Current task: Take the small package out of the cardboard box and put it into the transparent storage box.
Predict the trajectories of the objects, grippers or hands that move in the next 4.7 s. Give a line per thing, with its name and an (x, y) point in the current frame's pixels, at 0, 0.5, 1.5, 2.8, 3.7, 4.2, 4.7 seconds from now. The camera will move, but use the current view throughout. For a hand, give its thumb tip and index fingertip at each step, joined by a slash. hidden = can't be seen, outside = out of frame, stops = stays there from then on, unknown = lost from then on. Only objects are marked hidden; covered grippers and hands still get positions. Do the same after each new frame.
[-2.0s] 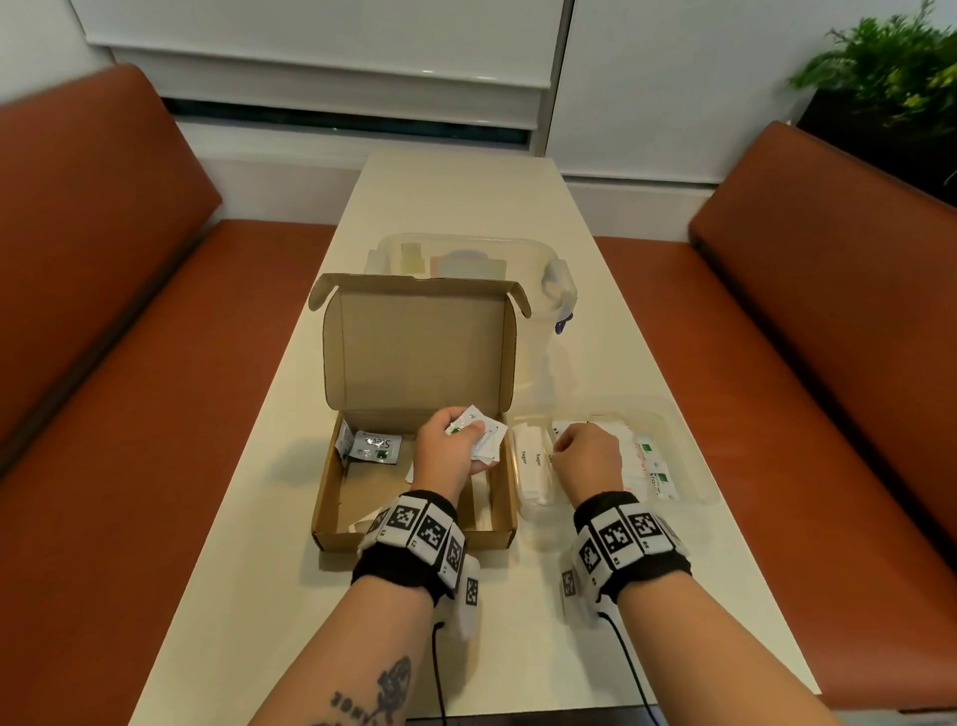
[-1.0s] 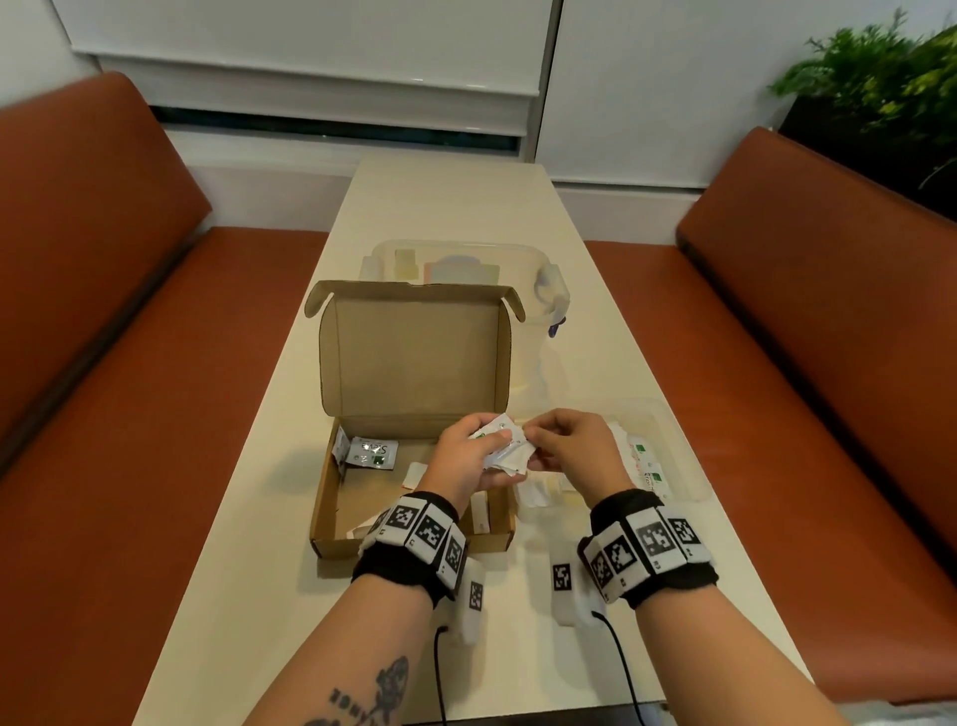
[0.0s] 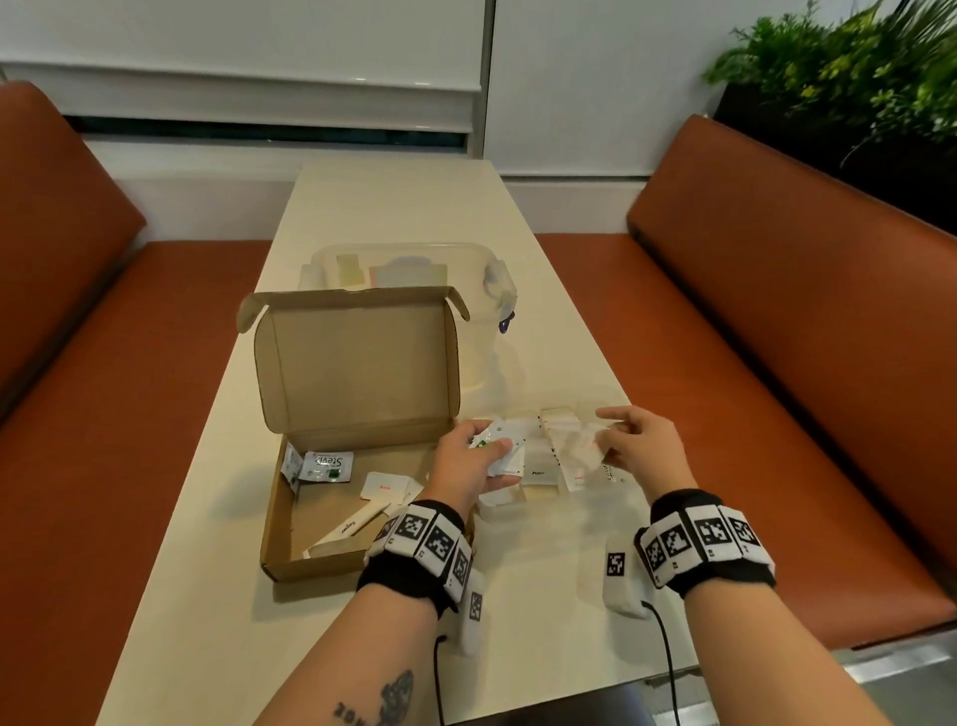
bunch of white sachets: (502, 448) (532, 450) (519, 454) (520, 450) (534, 455) (532, 454) (525, 452)
white sachet with red print: (588, 448) (563, 452) (576, 470) (568, 463) hidden hidden (580, 475)
white and green Stevia sachet: hidden hidden hidden hidden (538, 454) (540, 452) (620, 422)
left hand: (510, 442)/(502, 425) (550, 425)/(549, 420) (526, 438)/(526, 427) (528, 437)/(526, 429) (563, 476)/(546, 437) (554, 477)/(542, 436) (546, 464)/(536, 430)
right hand: (602, 442)/(595, 417) (554, 438)/(560, 415) (582, 465)/(579, 465) (567, 446)/(573, 445) (549, 436)/(555, 439) (552, 443)/(554, 434) (624, 426)/(619, 418)

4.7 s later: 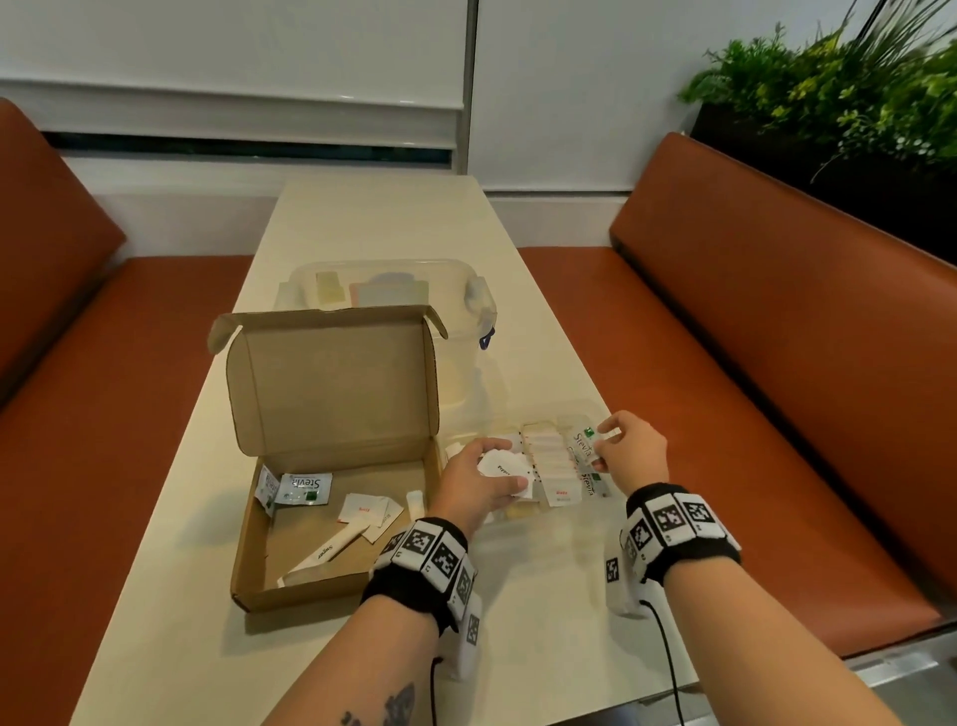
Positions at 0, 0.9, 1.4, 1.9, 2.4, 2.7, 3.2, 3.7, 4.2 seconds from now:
bunch of white sachets: (505, 470) (506, 469) (507, 470) (491, 467) (483, 465) (482, 463) (461, 459) stops
white and green Stevia sachet: (601, 437) (584, 462) hidden hidden hidden hidden hidden hidden hidden
left hand: (526, 482)/(516, 447) (526, 484)/(516, 449) (520, 476)/(516, 448) (478, 439)/(496, 442) (488, 490)/(490, 438) (488, 483)/(483, 432) (464, 473)/(462, 430) stops
right hand: (605, 442)/(600, 434) (605, 469)/(581, 453) (559, 437)/(549, 435) (493, 471)/(491, 450) (490, 480)/(491, 452) (487, 475)/(478, 446) (527, 460)/(531, 479) (525, 492)/(522, 491) (530, 492)/(523, 489)

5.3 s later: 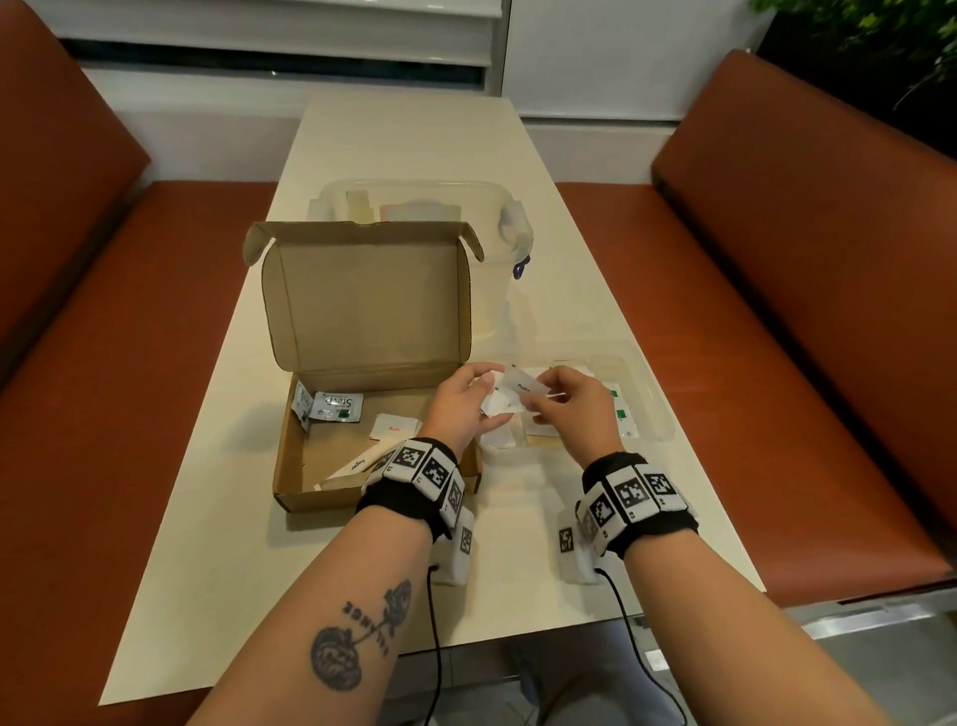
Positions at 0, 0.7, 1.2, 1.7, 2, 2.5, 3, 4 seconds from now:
white pepper sachet: (523, 385) (543, 416) (541, 420) (540, 420) (540, 421) (535, 419) hidden hidden
right hand: (525, 397)/(533, 390) (550, 413)/(550, 410) (550, 411)/(555, 405) (550, 419)/(548, 413) (549, 414)/(544, 416) (545, 407)/(551, 404) (508, 408)/(502, 369) (531, 407)/(545, 393)

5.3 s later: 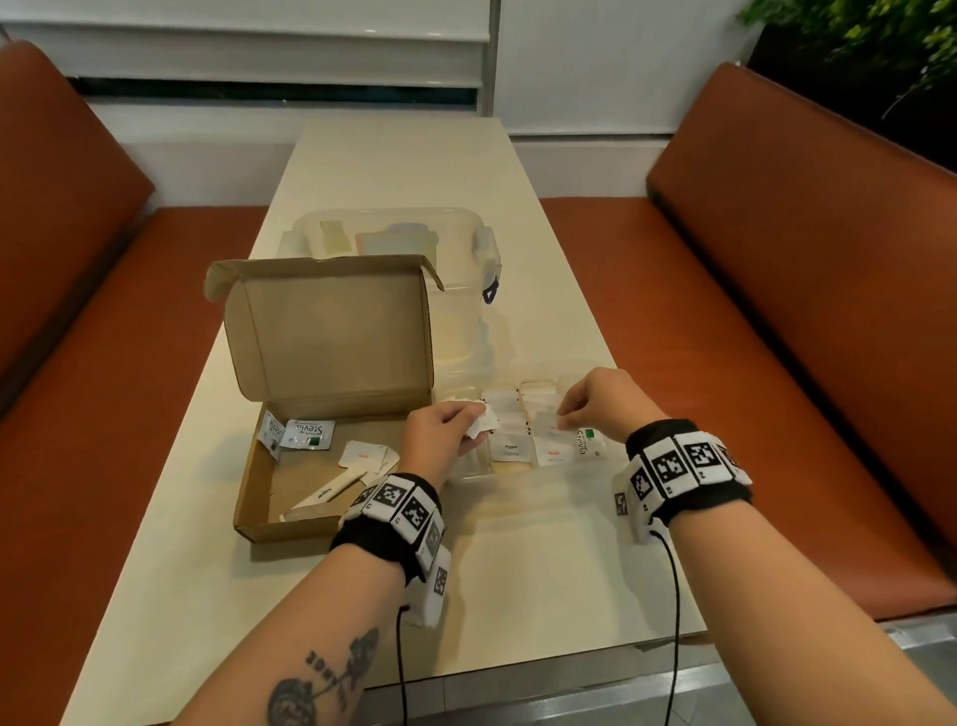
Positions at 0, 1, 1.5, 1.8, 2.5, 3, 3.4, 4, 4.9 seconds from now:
white sachet with red print: hidden hidden (494, 407) (495, 415) (563, 425) (547, 436) (545, 441) hidden hidden
left hand: (479, 407)/(485, 406) (481, 419)/(483, 392) (469, 401)/(481, 395) (468, 413)/(480, 401) (466, 417)/(484, 412) (466, 417)/(486, 416) (464, 417)/(485, 414) (469, 409)/(483, 400) (453, 404)/(463, 396)
right hand: (559, 422)/(560, 419) (539, 420)/(549, 420) (489, 427)/(501, 395) (490, 423)/(504, 406) (563, 406)/(554, 402) (556, 456)/(555, 453) (561, 448)/(558, 446) (505, 405)/(513, 395) (517, 442)/(520, 443)

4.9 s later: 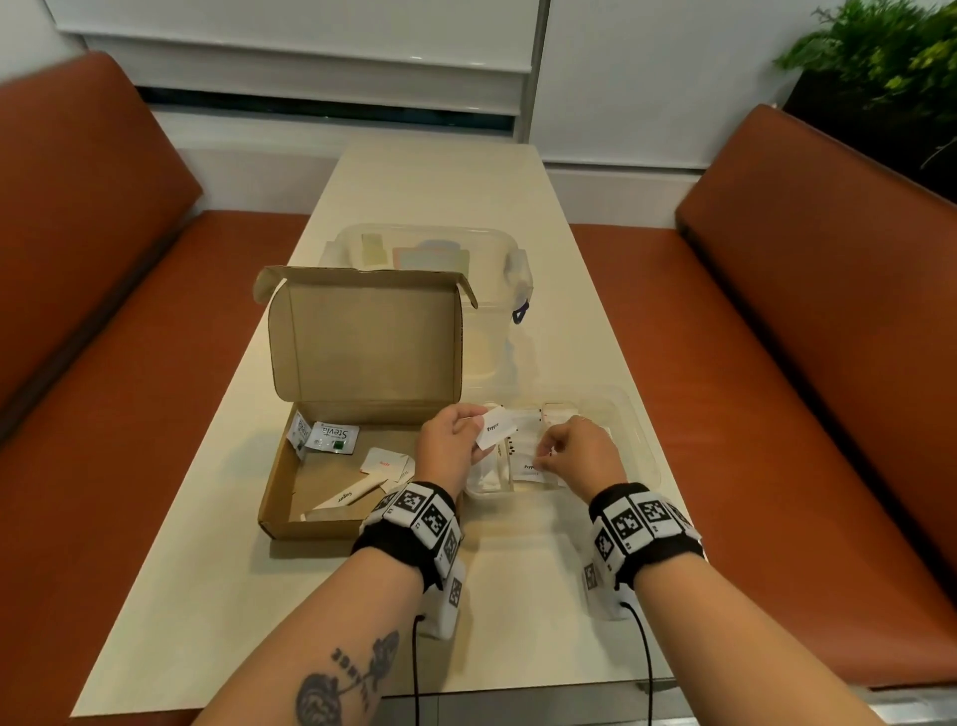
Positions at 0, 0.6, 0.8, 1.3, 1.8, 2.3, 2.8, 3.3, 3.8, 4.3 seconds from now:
bunch of white sachets: (496, 427) (513, 426) (525, 426) (532, 447) (533, 452) (533, 453) hidden hidden hidden hidden
bunch of white sachets and stick packets: (381, 470) (381, 470) (381, 470) (381, 470) (381, 470) (381, 470) (381, 470) (381, 470) (391, 465) (415, 441)
left hand: (477, 419)/(488, 412) (499, 412)/(506, 408) (514, 430)/(517, 421) (522, 452)/(526, 450) (526, 459)/(521, 454) (524, 453)/(517, 450) (442, 377)/(429, 400) (369, 467)/(356, 457) (399, 473)/(371, 443) (431, 455)/(416, 434)
right hand: (537, 463)/(540, 463) (516, 409)/(520, 408) (532, 429)/(542, 427) (551, 454)/(547, 458) (547, 465)/(549, 462) (547, 466)/(549, 461) (488, 431)/(496, 439) (428, 467)/(427, 461) (410, 508)/(406, 506) (412, 508)/(410, 504)

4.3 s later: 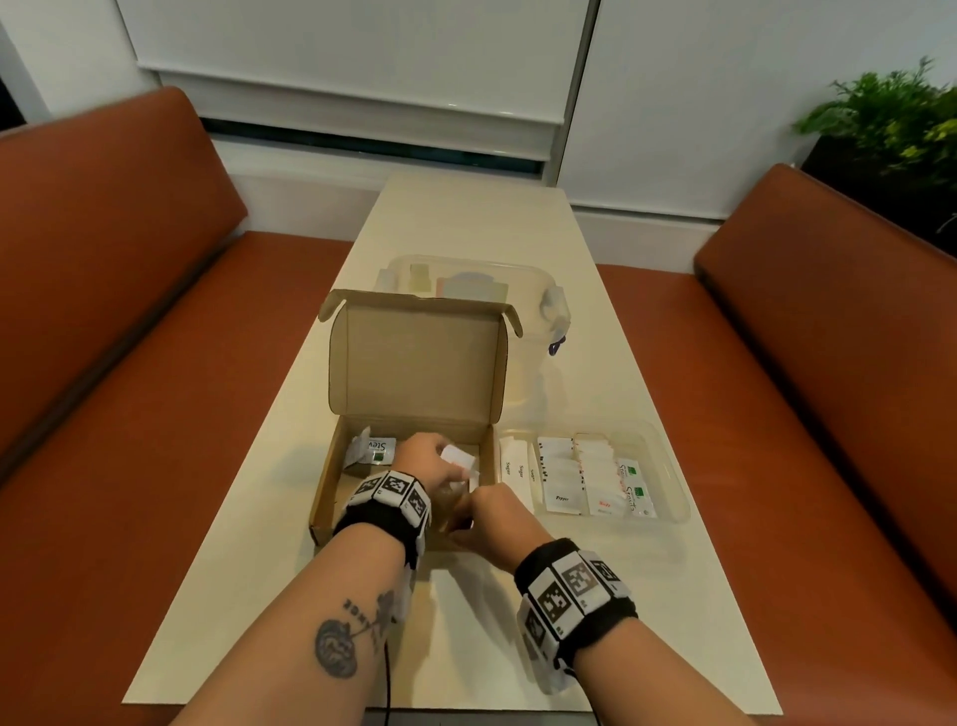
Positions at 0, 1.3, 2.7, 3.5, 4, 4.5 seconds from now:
bunch of white sachets and stick packets: (458, 460) (434, 433) (349, 451) (373, 443) (343, 447) (363, 451)
left hand: (467, 475)/(452, 455) (446, 440)/(431, 423) (352, 436)/(357, 427) (382, 426)/(384, 426) (346, 438)/(342, 418) (361, 442)/(360, 421)
right hand: (452, 524)/(448, 520) (462, 461)/(472, 448) (410, 506)/(411, 500) (411, 451)/(406, 457) (386, 508)/(393, 498) (432, 428)/(427, 433)

